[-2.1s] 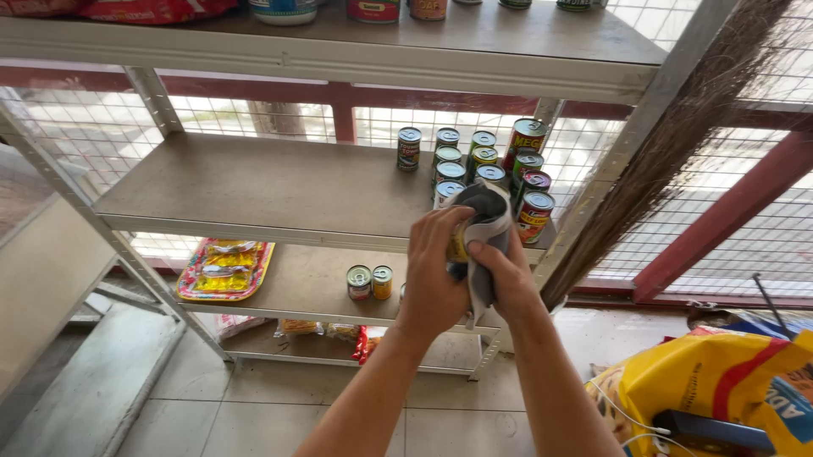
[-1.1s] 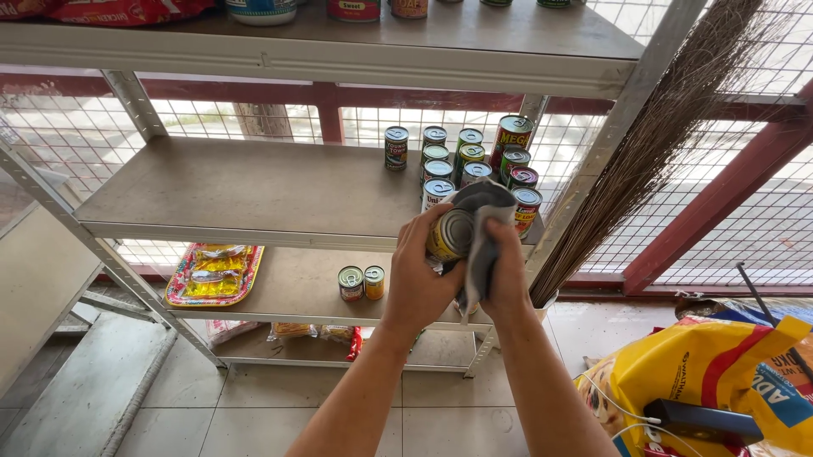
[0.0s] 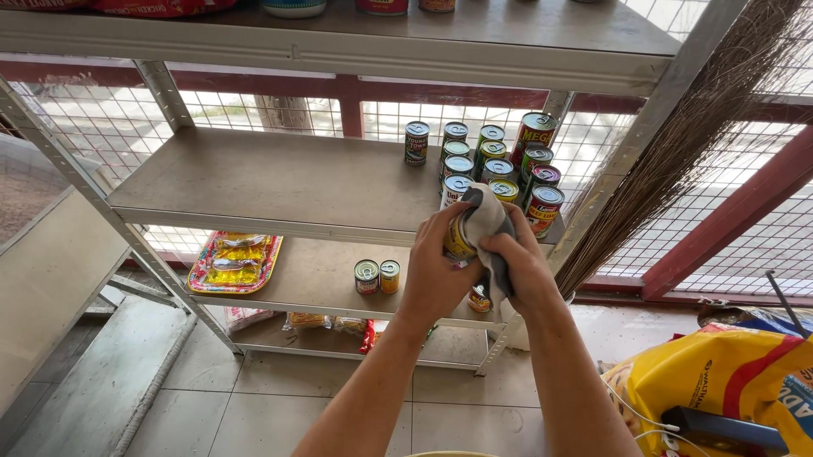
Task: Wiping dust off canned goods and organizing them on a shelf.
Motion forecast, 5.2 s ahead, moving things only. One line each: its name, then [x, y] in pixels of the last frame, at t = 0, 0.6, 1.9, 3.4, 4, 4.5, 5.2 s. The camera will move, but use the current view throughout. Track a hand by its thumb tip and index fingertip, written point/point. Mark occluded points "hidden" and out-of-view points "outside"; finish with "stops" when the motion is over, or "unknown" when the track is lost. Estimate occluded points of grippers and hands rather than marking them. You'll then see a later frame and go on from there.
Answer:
yellow and brown Star beef loaf can: [461, 236] [462, 236] [450, 218] [466, 231] [468, 233] [437, 226] [454, 245]
grey and white cloth: [490, 235] [490, 237] [504, 230] [496, 240] [493, 244] [457, 257] [475, 243]
left hand: [482, 262]/[471, 206] [482, 262]/[476, 202] [482, 234]/[440, 199] [451, 215]/[471, 211] [484, 234]/[464, 212] [410, 211]/[432, 219] [443, 206]/[466, 229]
right hand: [486, 238]/[492, 205] [506, 229]/[494, 204] [510, 216]/[511, 211] [499, 215]/[482, 218] [509, 210]/[487, 237] [434, 265]/[457, 199] [469, 232]/[476, 202]

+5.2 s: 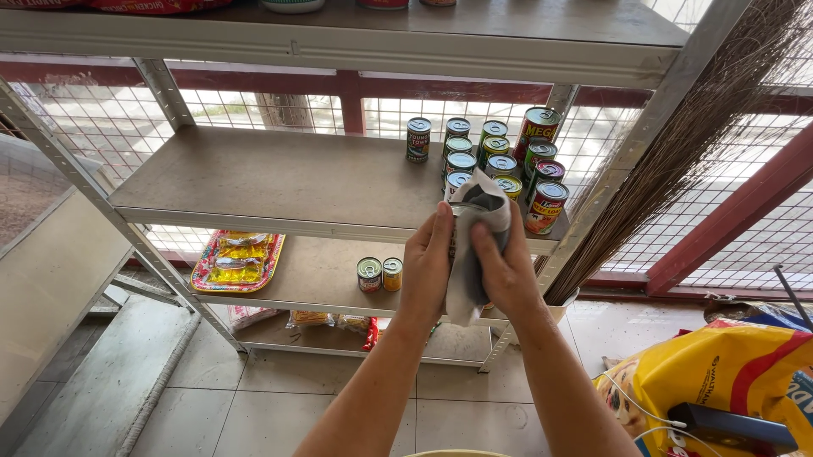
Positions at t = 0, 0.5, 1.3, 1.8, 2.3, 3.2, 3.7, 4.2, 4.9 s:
yellow and brown Star beef loaf can: [453, 241] [462, 239] [465, 237] [468, 240] [467, 235] [465, 243] [474, 248] [457, 244] [462, 255]
grey and white cloth: [475, 239] [484, 239] [486, 237] [487, 244] [488, 240] [495, 247] [503, 248] [494, 252] [492, 259]
left hand: [442, 201]/[466, 224] [435, 212]/[471, 219] [437, 218]/[472, 222] [459, 225]/[479, 233] [452, 215]/[474, 216] [513, 269]/[481, 202] [520, 283]/[492, 214] [501, 273]/[474, 207] [502, 290]/[481, 223]
right hand: [469, 228]/[477, 197] [485, 218]/[476, 218] [492, 206]/[480, 208] [504, 208]/[484, 211] [511, 214]/[489, 216] [501, 230]/[478, 230] [499, 247]/[496, 201] [491, 241]/[493, 206] [476, 233]/[472, 225]

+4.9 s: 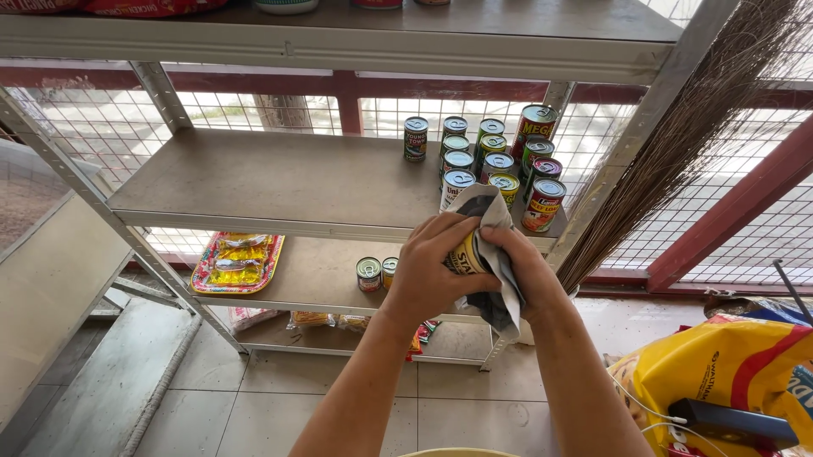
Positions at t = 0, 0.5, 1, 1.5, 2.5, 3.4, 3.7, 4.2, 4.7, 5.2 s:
yellow and brown Star beef loaf can: [465, 253] [458, 241] [459, 245] [463, 250] [471, 259] [423, 233] [428, 238] stops
grey and white cloth: [495, 256] [491, 253] [495, 253] [498, 257] [501, 261] [457, 266] [467, 262] [467, 274] [469, 280] [464, 281]
left hand: [506, 287]/[484, 221] [503, 276]/[478, 207] [503, 276]/[478, 210] [510, 287]/[487, 219] [514, 299]/[495, 228] [387, 202]/[425, 220] [398, 206]/[424, 223] [403, 202]/[430, 224] [399, 202]/[417, 222] [401, 203]/[417, 227]
right hand: [479, 230]/[474, 222] [495, 226]/[480, 202] [488, 241]/[486, 211] [488, 240]/[486, 210] [481, 243]/[479, 220] [444, 282]/[456, 204] [445, 260]/[454, 224] [449, 272]/[446, 222] [439, 284]/[450, 228] [431, 290]/[448, 234]

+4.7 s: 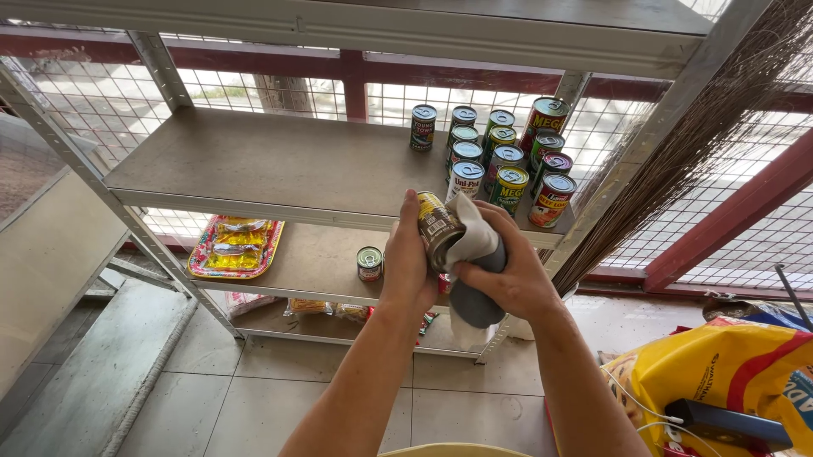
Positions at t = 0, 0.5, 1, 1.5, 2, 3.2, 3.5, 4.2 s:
yellow and brown Star beef loaf can: [438, 228] [438, 226] [430, 223] [424, 217] [417, 213] [413, 213] [424, 217] [427, 215]
grey and white cloth: [476, 270] [471, 271] [463, 268] [472, 266] [456, 273] [473, 265] [462, 273] [472, 262]
left hand: [408, 188]/[424, 210] [410, 190]/[424, 215] [401, 186]/[416, 209] [398, 180]/[405, 198] [390, 185]/[414, 199] [368, 179]/[408, 178] [380, 188]/[417, 187] [405, 185]/[419, 185]
right hand: [445, 273]/[458, 217] [438, 279]/[456, 223] [427, 275]/[450, 222] [437, 267]/[471, 213] [426, 254]/[451, 208] [449, 253]/[472, 209] [427, 273]/[449, 215] [444, 253]/[475, 203]

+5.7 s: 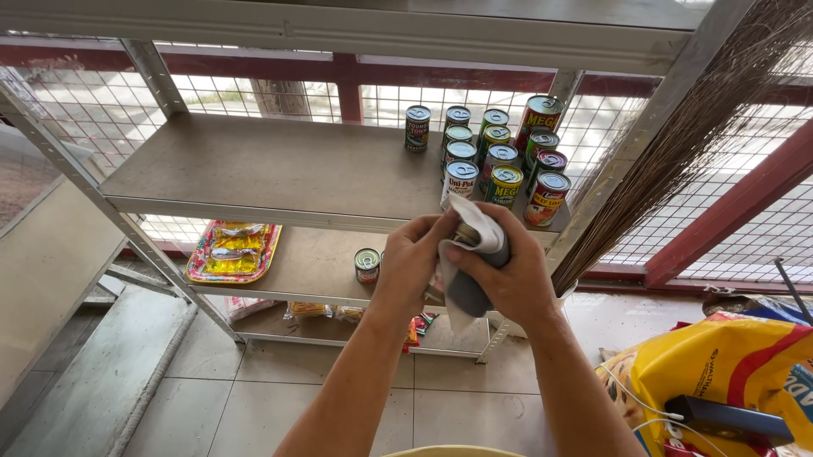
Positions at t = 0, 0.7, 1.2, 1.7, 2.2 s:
yellow and brown Star beef loaf can: [462, 237] [401, 223] [411, 191] [411, 166] [418, 154]
grey and white cloth: [471, 263] [482, 328] [482, 338] [454, 332] [446, 341]
left hand: [457, 211]/[458, 220] [401, 210]/[395, 211] [439, 198]/[402, 167] [416, 185]/[392, 151] [422, 173]/[408, 172]
right hand: [439, 255]/[463, 211] [439, 325]/[448, 309] [440, 333]/[453, 316] [443, 349]/[461, 333] [440, 363]/[463, 346]

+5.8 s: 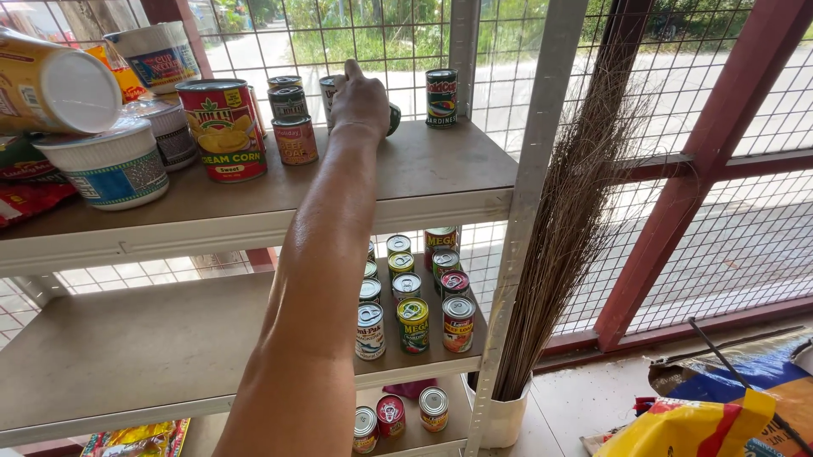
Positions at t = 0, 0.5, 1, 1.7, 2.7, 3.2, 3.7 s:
grey and white cloth: hidden hidden outside outside [369, 397] [378, 399] [366, 391]
green Lucky 7 can: [387, 118] [375, 118] [333, 108] [342, 388] [337, 384] [351, 400] [338, 386]
left hand: [373, 108]/[368, 100] [364, 114]/[380, 76] [311, 104]/[248, 69] [316, 377]/[331, 359] [323, 369]/[326, 360] [319, 381]/[329, 371] [321, 372]/[335, 375]

